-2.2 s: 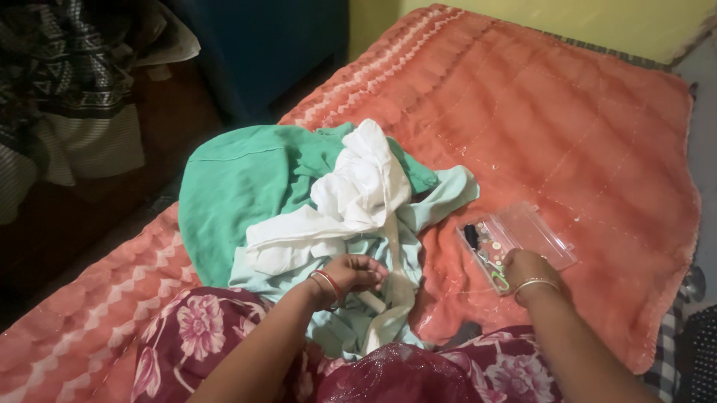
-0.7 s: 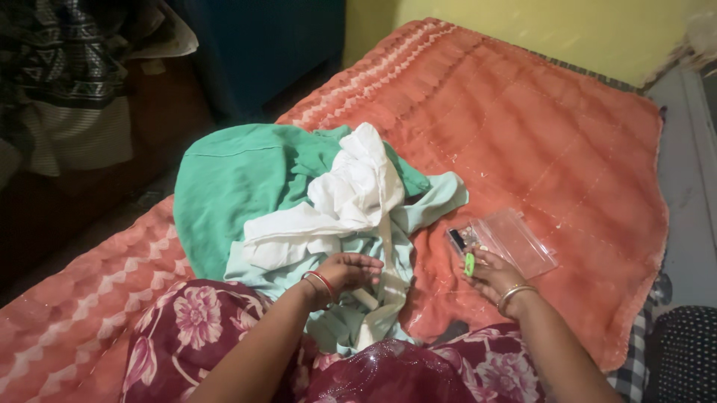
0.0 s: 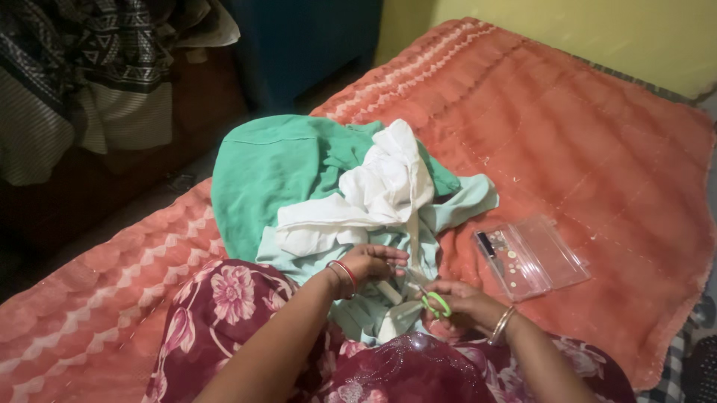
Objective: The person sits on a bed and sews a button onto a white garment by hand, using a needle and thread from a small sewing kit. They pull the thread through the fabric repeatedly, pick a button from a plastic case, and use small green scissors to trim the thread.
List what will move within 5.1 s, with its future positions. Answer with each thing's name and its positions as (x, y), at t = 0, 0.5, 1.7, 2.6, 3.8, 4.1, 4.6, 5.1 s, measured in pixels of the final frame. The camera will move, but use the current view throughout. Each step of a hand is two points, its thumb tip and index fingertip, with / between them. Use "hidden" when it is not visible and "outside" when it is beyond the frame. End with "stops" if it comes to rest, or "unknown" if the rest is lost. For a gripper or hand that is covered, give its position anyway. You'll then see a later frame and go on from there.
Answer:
left hand: (387, 272)/(404, 258) (391, 268)/(402, 253) (402, 275)/(410, 268) (406, 276)/(410, 273) (406, 278)/(409, 280) (404, 280)/(410, 275) (407, 275)/(412, 273) (405, 274)/(411, 271)

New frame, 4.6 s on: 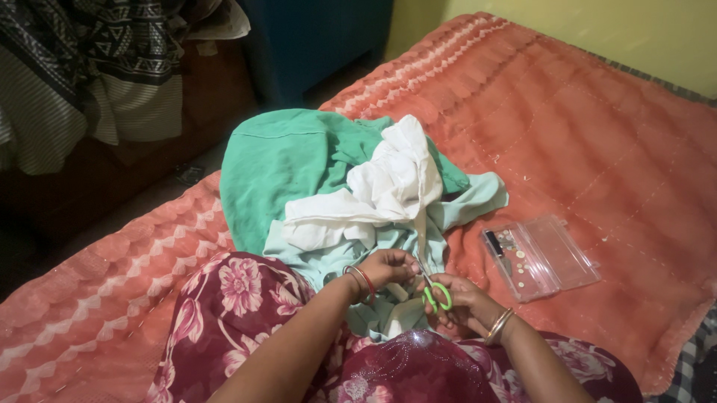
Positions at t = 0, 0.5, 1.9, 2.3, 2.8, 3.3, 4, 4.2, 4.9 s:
small green-handled scissors: (432, 289) (433, 289) (512, 252) (509, 266) (524, 271) stops
sewing needle with thread: (417, 266) (415, 264) (405, 258) (416, 254) (435, 258) (446, 254) (447, 248) stops
left hand: (413, 272)/(419, 270) (412, 271)/(417, 268) (402, 255)/(404, 256) (410, 255)/(413, 253) (428, 261)/(428, 259) (442, 258)/(439, 256) (441, 248)/(442, 249) (444, 256)/(443, 245) (439, 247)/(435, 230)
right hand: (434, 290)/(423, 290) (434, 292)/(424, 289) (511, 253)/(512, 249) (511, 271)/(520, 259) (448, 254)/(442, 246) (455, 251)/(449, 251) (458, 247)/(452, 247) (460, 246)/(454, 247) (471, 242)/(463, 244)

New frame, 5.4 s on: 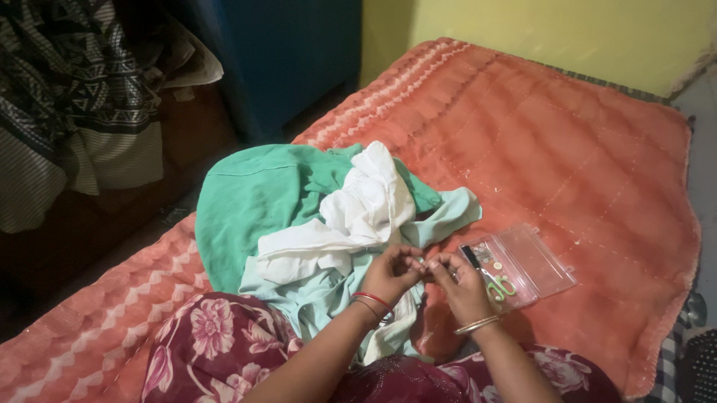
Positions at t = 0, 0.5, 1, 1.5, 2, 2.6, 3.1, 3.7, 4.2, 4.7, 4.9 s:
sewing needle with thread: (425, 264) (424, 267) (427, 269) (426, 268) (432, 266) (429, 264) (428, 265) (441, 259) hidden hidden hidden
left hand: (419, 273)/(419, 255) (421, 277)/(422, 261) (423, 277)/(425, 264) (423, 272)/(423, 265) (429, 272)/(427, 265) (421, 265)/(419, 257) (424, 273)/(421, 268) (421, 260)/(428, 267) (356, 239)/(364, 242) (310, 221)/(319, 227) (305, 222)/(311, 229)
right hand: (434, 264)/(429, 266) (433, 266)/(429, 265) (431, 267)/(428, 268) (432, 268)/(428, 268) (439, 262)/(428, 265) (441, 261)/(430, 263) (433, 272)/(433, 267) (494, 239)/(487, 241) (535, 242)/(526, 245) (537, 255)/(529, 259) (533, 257)/(527, 263)

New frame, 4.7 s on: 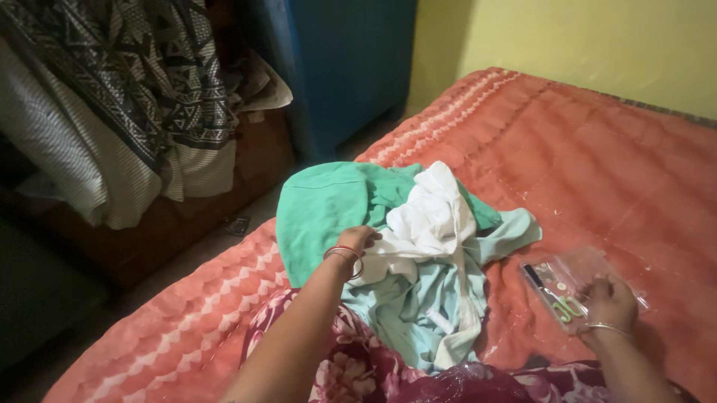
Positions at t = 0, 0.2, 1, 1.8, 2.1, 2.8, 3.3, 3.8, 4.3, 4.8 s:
left hand: (374, 229)/(381, 235) (369, 229)/(372, 237) (502, 280)/(497, 277) (497, 277)/(499, 278) (498, 273)/(496, 273) (498, 270)/(494, 266) (498, 272)/(494, 272) (499, 272)/(495, 272) (500, 269)/(492, 266) (498, 270)/(501, 273)
right hand: (600, 273)/(591, 276) (596, 275)/(588, 281) (512, 274)/(508, 277) (511, 277)/(508, 277) (509, 276)/(505, 276) (518, 276)/(504, 275) (508, 277)/(503, 274) (512, 276)/(509, 264) (515, 274)/(514, 268) (517, 271)/(520, 263)

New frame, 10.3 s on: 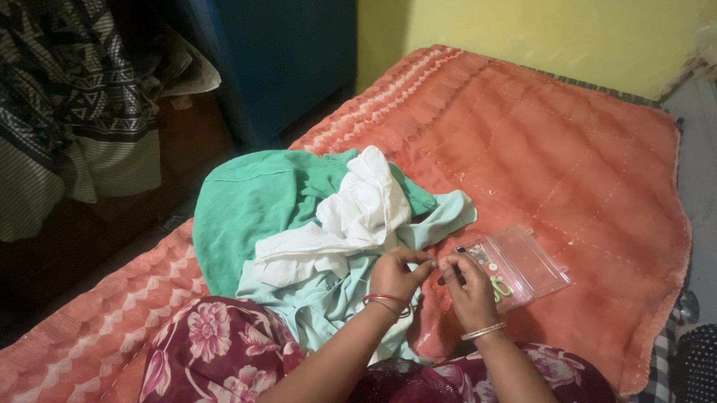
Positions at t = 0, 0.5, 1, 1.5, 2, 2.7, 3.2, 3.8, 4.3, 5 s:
small green-handled scissors: (499, 288) (499, 288) (499, 288) (499, 288) (499, 288) (499, 288) (499, 288) (499, 288) (499, 288) (481, 280)
sewing needle with thread: (437, 261) (432, 260) (435, 260) (438, 259) (440, 261) (439, 262) (444, 265) (444, 262) (443, 264) (415, 257)
left hand: (433, 266)/(428, 259) (424, 260)/(425, 256) (431, 260)/(425, 258) (434, 260)/(428, 259) (434, 261)/(433, 255) (433, 261)/(433, 261) (439, 266)/(427, 267) (429, 261)/(422, 265) (437, 264)/(434, 269) (410, 258)/(414, 261)
right hand: (443, 264)/(441, 264) (446, 266)/(437, 265) (442, 267)/(443, 262) (445, 267)/(446, 257) (444, 268)/(448, 260) (445, 268)/(446, 258) (449, 269)/(450, 262) (454, 266)/(457, 260) (449, 268)/(451, 259) (483, 290)/(492, 286)

